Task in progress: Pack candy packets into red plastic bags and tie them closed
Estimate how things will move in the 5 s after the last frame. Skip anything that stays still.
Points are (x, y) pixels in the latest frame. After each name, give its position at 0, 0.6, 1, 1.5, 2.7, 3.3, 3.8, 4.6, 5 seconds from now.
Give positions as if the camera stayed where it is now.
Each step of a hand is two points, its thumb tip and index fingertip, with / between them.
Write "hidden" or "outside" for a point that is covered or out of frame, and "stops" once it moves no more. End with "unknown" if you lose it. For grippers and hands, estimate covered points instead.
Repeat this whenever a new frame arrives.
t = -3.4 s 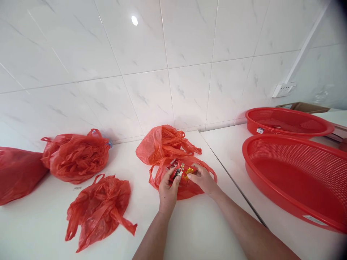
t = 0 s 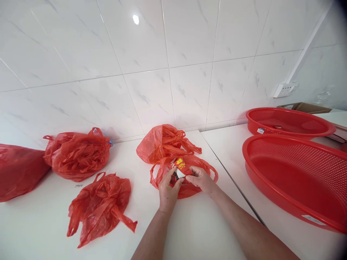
left hand: (181, 178)/(176, 167) (181, 178)/(173, 166) (181, 178)/(172, 164) (178, 179)/(169, 163) (173, 177)/(168, 165) (173, 177)/(169, 167) stops
right hand: (185, 176)/(185, 176) (187, 173)/(189, 176) (187, 172)/(187, 175) (187, 172)/(184, 170) (186, 172)/(183, 170) (184, 179)/(181, 168) (185, 177)/(183, 170) stops

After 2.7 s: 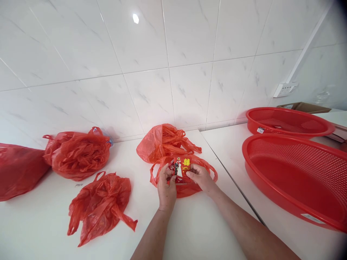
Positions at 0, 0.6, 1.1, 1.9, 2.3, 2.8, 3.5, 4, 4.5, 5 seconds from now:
right hand: (186, 172)/(183, 169) (184, 178)/(181, 167) (185, 176)/(183, 170) (186, 175)/(184, 170) (186, 174)/(185, 171) (185, 175)/(184, 172) (186, 173)/(183, 169) (185, 175)/(184, 169) (186, 173)/(184, 173) (181, 182)/(182, 176)

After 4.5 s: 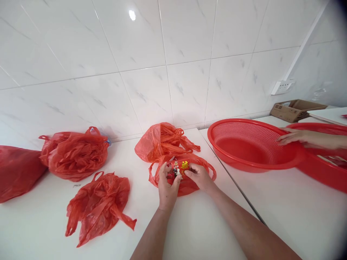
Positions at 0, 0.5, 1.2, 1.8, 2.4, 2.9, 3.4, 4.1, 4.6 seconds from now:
left hand: (177, 175)/(167, 163) (174, 174)/(165, 164) (173, 174)/(172, 170) (176, 176)/(168, 166) (181, 177)/(168, 164) (177, 176)/(168, 166) (174, 175)/(163, 163) stops
right hand: (185, 171)/(182, 171) (180, 181)/(181, 175) (186, 172)/(188, 170) (183, 175)/(182, 170) (183, 174)/(183, 169) (185, 171)/(183, 172) stops

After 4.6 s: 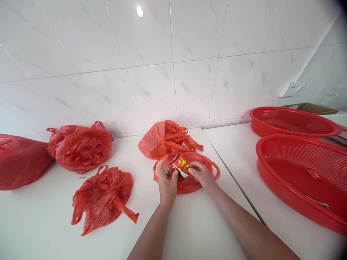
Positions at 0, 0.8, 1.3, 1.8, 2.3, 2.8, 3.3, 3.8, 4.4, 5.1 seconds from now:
red plastic bag with candy: (187, 181) (187, 181) (187, 181) (187, 181) (187, 181) (187, 181) (187, 181) (186, 176) (187, 170) (188, 175)
red and gold wedding candy packet: (183, 166) (182, 166) (182, 167) (172, 172) (168, 173) (178, 165) (179, 164) (172, 178) stops
left hand: (176, 171)/(165, 161) (175, 171)/(163, 161) (175, 171)/(165, 162) (174, 171)/(169, 163) (181, 173)/(172, 161) (176, 173)/(171, 162) (174, 172)/(176, 167) (168, 171)/(164, 163) (165, 173)/(165, 163) (164, 178)/(165, 162)
right hand: (188, 169)/(188, 170) (187, 169)/(189, 170) (187, 171)/(186, 170) (186, 175)/(186, 172) (186, 172)/(188, 170) (197, 162)/(198, 163) (200, 161)/(199, 160) (200, 161)/(199, 157) (183, 182)/(182, 180) (189, 176)/(188, 175)

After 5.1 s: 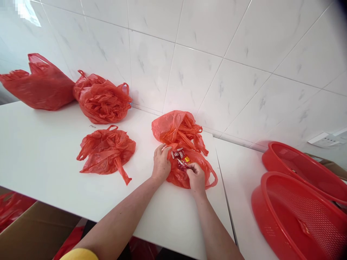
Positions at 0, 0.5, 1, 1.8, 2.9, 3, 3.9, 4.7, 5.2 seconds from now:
red plastic bag with candy: (187, 168) (187, 169) (187, 169) (187, 169) (186, 169) (185, 169) (186, 169) (200, 165) (196, 157)
left hand: (164, 160)/(172, 148) (184, 169)/(185, 156) (183, 165)/(182, 156) (183, 164)/(181, 162) (167, 154)/(167, 144) (167, 155)/(167, 145) (166, 148)/(161, 142) (186, 114)/(183, 99) (172, 160)/(166, 139)
right hand: (188, 170)/(187, 169) (191, 166)/(188, 165) (186, 165)/(185, 164) (183, 168)/(181, 163) (183, 168)/(188, 159) (184, 167)/(189, 157) (208, 177)/(213, 176) (263, 140)/(255, 139) (217, 170)/(227, 159)

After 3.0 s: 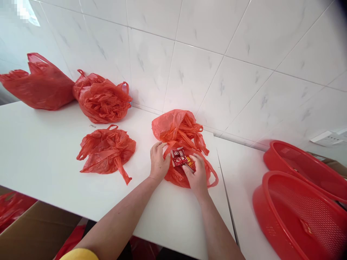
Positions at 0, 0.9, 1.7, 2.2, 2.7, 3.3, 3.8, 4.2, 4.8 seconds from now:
red plastic bag with candy: (186, 168) (187, 168) (202, 165) (197, 156) (188, 162) (189, 166) (187, 174) (188, 179) (187, 181)
left hand: (168, 154)/(168, 144) (166, 147)/(161, 142) (187, 113)/(184, 98) (173, 159)/(167, 138) (176, 152)/(177, 149) (175, 154)/(176, 150) (177, 155)/(181, 151) (186, 164)/(183, 152) (186, 168)/(189, 163)
right hand: (185, 166)/(190, 157) (210, 177)/(214, 176) (267, 139)/(258, 139) (218, 170)/(229, 159) (204, 161)/(201, 156) (210, 161)/(208, 160) (204, 161)/(194, 158) (195, 168)/(192, 159) (193, 166)/(192, 165)

